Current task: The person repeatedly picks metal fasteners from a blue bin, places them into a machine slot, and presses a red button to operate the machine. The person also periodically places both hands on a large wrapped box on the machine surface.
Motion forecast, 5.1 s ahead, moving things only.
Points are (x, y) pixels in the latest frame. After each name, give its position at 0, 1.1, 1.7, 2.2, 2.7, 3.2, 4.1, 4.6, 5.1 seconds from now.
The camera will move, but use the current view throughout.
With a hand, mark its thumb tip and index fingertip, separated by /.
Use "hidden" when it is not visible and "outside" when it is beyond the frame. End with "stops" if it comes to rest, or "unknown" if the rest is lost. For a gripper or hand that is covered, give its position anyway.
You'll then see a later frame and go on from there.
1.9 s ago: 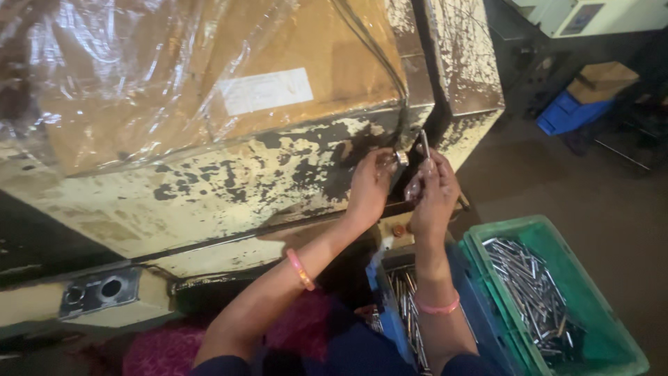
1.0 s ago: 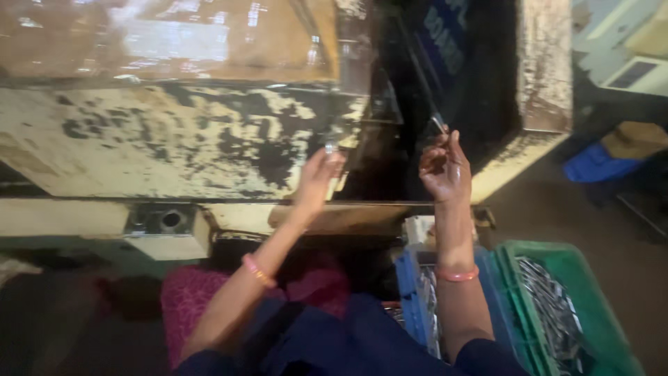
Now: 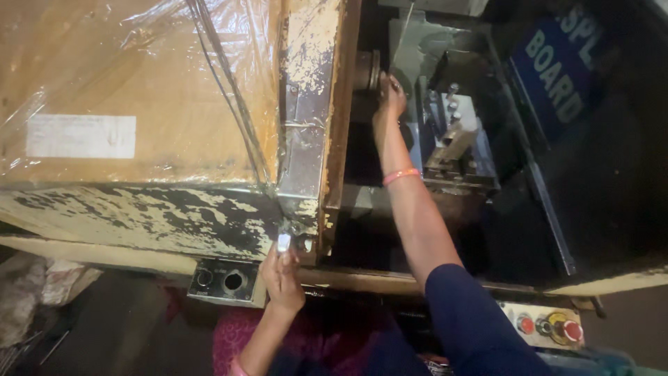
sliding machine door covered with plastic-wrapped cardboard: (94, 157) (163, 157) (163, 157) (163, 157) (163, 157) (72, 160) (213, 137) (313, 153) (336, 211)
slim steel pin: (394, 86) hidden hidden hidden hidden (373, 67) hidden hidden hidden
slim steel pin: hidden hidden hidden hidden hidden (381, 144) (546, 252) (614, 307) (574, 322)
left hand: (284, 254)/(295, 253) (269, 252)/(274, 245) (196, 272)/(195, 275) (198, 276)/(196, 274) (214, 268)/(199, 272) (294, 260)/(267, 231) (429, 287)/(391, 242) (530, 317)/(516, 253) (556, 365)/(562, 327)
right hand: (385, 72)/(390, 70) (373, 74)/(366, 86) (383, 60)/(379, 67) (382, 66)/(373, 80) (379, 68)/(375, 83) (382, 141)/(374, 134) (551, 246)/(520, 215) (623, 311)/(607, 267) (581, 347)/(571, 308)

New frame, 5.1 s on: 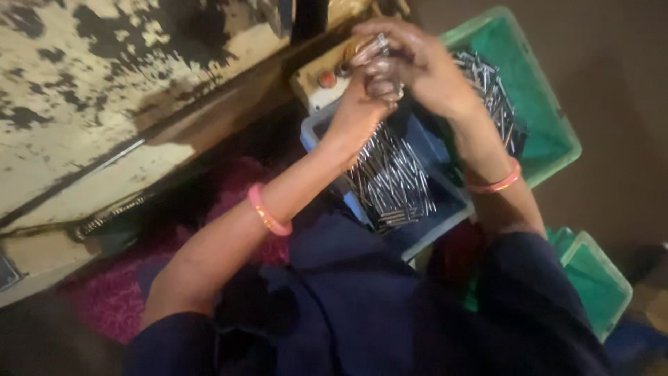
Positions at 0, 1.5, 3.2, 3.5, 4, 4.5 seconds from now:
left hand: (390, 107)/(385, 69) (370, 131)/(369, 133) outside unknown
right hand: (391, 70)/(367, 33) (382, 134)/(378, 131) outside outside outside outside

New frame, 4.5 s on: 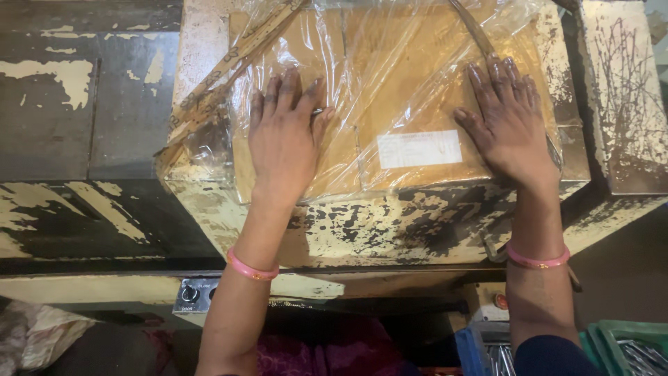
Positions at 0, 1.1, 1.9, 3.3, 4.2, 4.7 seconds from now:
slim steel pin: (318, 111) (312, 108) (309, 109) stops
left hand: (329, 110)/(316, 80) (320, 110)/(310, 76) stops

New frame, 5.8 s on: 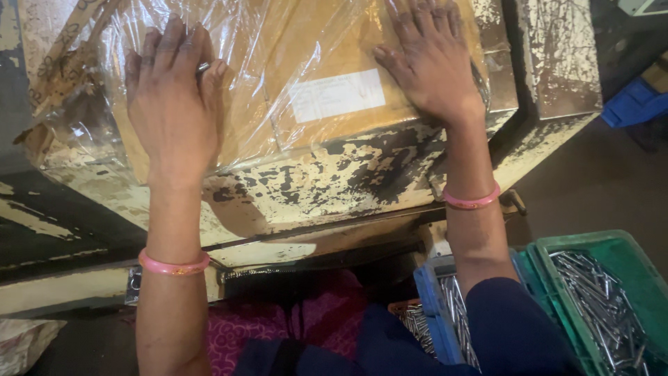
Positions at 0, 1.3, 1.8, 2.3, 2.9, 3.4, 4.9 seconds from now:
sliding machine door covered with plastic-wrapped cardboard: (284, 120) (284, 120) (292, 124) (281, 112) (145, 165) (79, 154) (111, 170)
slim steel pin: (204, 68) (497, 206) (533, 205) (524, 192) (438, 168) (364, 75) hidden
left hand: (212, 72)/(198, 35) (492, 203)/(496, 195) (474, 183)/(464, 168) (456, 151)/(461, 159) (299, 209)/(314, 222) (284, 221)/(299, 233) (205, 227)/(201, 221)
right hand: (379, 51)/outside (494, 212)/(489, 206) (542, 208)/(534, 199) (540, 188)/(529, 184) (452, 161)/(440, 160) (356, 66)/(353, 65) (329, 38)/(321, 52)

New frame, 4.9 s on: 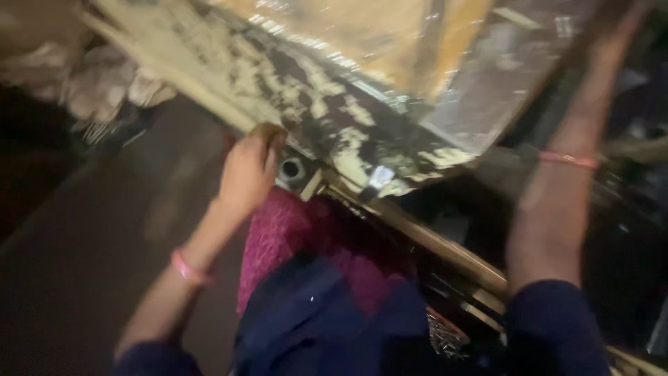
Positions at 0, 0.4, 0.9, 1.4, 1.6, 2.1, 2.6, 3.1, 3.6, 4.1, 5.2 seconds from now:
sliding machine door covered with plastic-wrapped cardboard: (324, 57) (324, 57) (324, 57) (324, 57) (324, 57) (188, 38) (258, 35) (397, 90) (436, 117) stops
slim steel pin: hidden hidden hidden hidden hidden (531, 162) (620, 282) outside outside hidden hidden
left hand: (274, 144)/(276, 135) (249, 167)/(246, 167) (239, 169)/(238, 185) (251, 181)/(240, 178) (273, 179)/(265, 171) (356, 231)/(349, 188) (416, 268)/(411, 212) (552, 359)/(611, 314) outside outside outside
right hand: (554, 6)/(528, 20) (570, 10)/(542, 22) (574, 14)/(545, 21) (555, 1)/(534, 16) (537, 31)/(524, 46) (548, 149)/(539, 131) (642, 283)/(628, 237) outside outside outside outside

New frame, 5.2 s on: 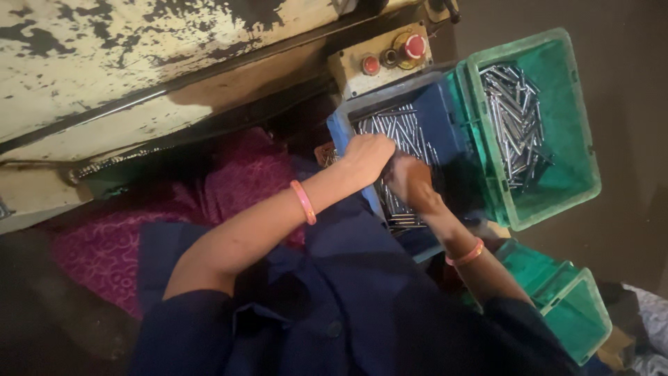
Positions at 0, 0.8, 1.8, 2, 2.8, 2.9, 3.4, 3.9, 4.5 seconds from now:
left hand: (381, 157)/(381, 157) (377, 138)/(386, 115) unknown
right hand: (387, 175)/(392, 166) (388, 126)/(391, 121) outside unknown

